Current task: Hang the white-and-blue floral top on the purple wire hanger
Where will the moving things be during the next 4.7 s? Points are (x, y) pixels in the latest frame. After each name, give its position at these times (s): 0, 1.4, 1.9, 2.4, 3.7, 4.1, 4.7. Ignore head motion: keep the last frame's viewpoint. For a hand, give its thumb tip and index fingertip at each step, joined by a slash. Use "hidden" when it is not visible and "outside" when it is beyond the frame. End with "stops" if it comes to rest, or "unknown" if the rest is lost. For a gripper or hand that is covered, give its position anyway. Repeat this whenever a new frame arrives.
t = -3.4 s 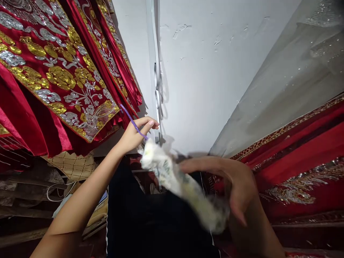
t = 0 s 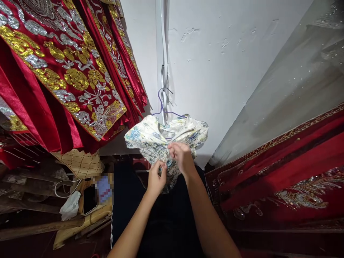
white-and-blue floral top: (166, 147) (155, 147) (171, 147) (172, 170) (160, 171) (157, 171) (155, 162)
left hand: (166, 167)/(167, 170) (117, 123)/(120, 129) (147, 157)/(147, 162) (170, 157)/(171, 165) (152, 169)/(155, 171) (139, 176)/(142, 177) (135, 139)/(142, 132)
right hand: (171, 144)/(168, 148) (168, 148)/(169, 154) (177, 158)/(176, 164) (176, 151)/(168, 161) (173, 140)/(171, 135) (174, 145)/(175, 147) (174, 151)/(178, 153)

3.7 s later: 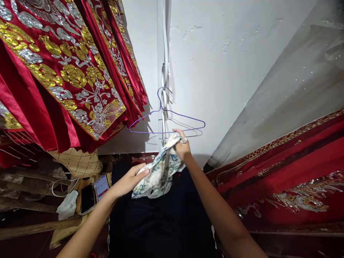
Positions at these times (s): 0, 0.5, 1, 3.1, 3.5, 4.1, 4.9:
white-and-blue floral top: (159, 172) (156, 171) (154, 163) (173, 147) (169, 147) (165, 145) (135, 191)
purple wire hanger: (166, 121) (166, 121) (166, 121) (167, 114) (165, 114) (165, 111) (138, 136)
left hand: (151, 170)/(154, 172) (138, 176)/(141, 178) (134, 139)/(141, 131) (128, 125)/(131, 125) (126, 120)/(129, 117) (130, 123)/(134, 121) (141, 135)/(142, 134)
right hand: (173, 140)/(170, 135) (174, 146)/(175, 147) (174, 152)/(178, 153) (250, 116)/(212, 120) (219, 126)/(220, 122) (211, 126)/(214, 129) (170, 174)/(157, 156)

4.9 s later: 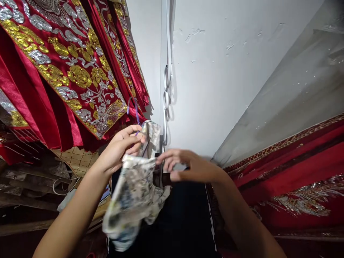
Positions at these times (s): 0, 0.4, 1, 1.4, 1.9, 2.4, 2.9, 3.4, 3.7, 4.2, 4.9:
white-and-blue floral top: (137, 190) (140, 186) (166, 145) (170, 151) (167, 150) (163, 148) stops
purple wire hanger: (141, 136) (150, 160) (168, 116) (172, 122) (172, 118) stops
left hand: (144, 135)/(145, 134) (141, 159)/(146, 161) (145, 142)/(139, 135) (159, 140)/(161, 146) (164, 151)/(164, 161) (166, 165)/(163, 176) (161, 161)/(163, 161) (166, 165)/(165, 167) (166, 165)/(164, 168) (169, 172)/(166, 172) (168, 170)/(169, 170)
right hand: (171, 174)/(159, 156) (190, 153)/(192, 159) (203, 125)/(196, 128) (208, 134)/(200, 136) (210, 151)/(211, 151) (167, 158)/(166, 167) (166, 160)/(167, 171) (168, 152)/(166, 160) (177, 110)/(175, 119) (169, 134)/(169, 129) (169, 129)/(172, 133)

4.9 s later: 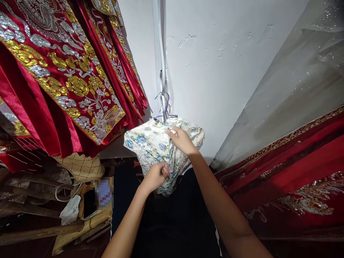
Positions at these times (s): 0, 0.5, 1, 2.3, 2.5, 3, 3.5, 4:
white-and-blue floral top: (163, 150) (166, 153) (165, 152) (166, 178) (164, 186) (166, 166) (160, 172) (159, 164)
left hand: (167, 173)/(168, 172) (164, 137)/(164, 138) (163, 137)/(163, 141) (169, 159)/(171, 161) (163, 160)/(167, 156) (152, 169)/(153, 175) (137, 173)/(136, 176) (132, 153)/(134, 153)
right hand: (167, 132)/(170, 136) (168, 134)/(172, 132) (164, 135)/(165, 142) unknown

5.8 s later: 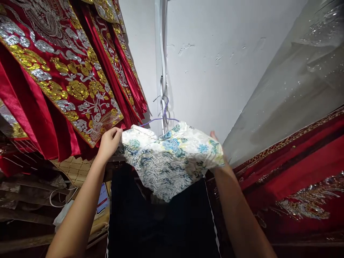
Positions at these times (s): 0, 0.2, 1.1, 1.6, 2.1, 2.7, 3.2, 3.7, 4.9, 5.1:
white-and-blue floral top: (169, 158) (173, 158) (134, 198) (153, 168) (163, 152) (162, 152) (163, 152) (165, 151) (155, 152) (160, 150)
purple wire hanger: (166, 126) (167, 125) (141, 161) (141, 144) (161, 129) stops
left hand: (123, 130)/(124, 134) (125, 128)/(126, 128) (142, 169)/(140, 173) (122, 146)/(122, 141) (161, 163)/(161, 162) (165, 176)/(164, 183) (164, 176)/(166, 179) (165, 178)/(164, 174) (121, 135)/(122, 138) (114, 147)/(116, 150)

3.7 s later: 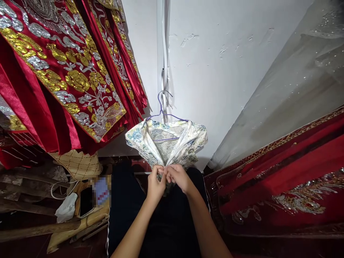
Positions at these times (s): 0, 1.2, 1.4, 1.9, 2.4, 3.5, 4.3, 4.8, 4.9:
white-and-blue floral top: (166, 147) (155, 147) (161, 146) (170, 158) (165, 180) (158, 171) (160, 169) (154, 168) (152, 168)
left hand: (165, 173)/(164, 170) (122, 130)/(123, 133) (115, 141)/(117, 145) (152, 163)/(150, 167) (165, 161)/(170, 157) (145, 167)/(143, 172) unknown
right hand: (166, 168)/(165, 174) (167, 153)/(166, 161) (165, 159)/(164, 165) (167, 170)/(169, 178) (164, 171)/(164, 174) (172, 140)/(168, 139) (181, 146)/(187, 149) (171, 150)/(178, 155) (170, 150)/(177, 155)

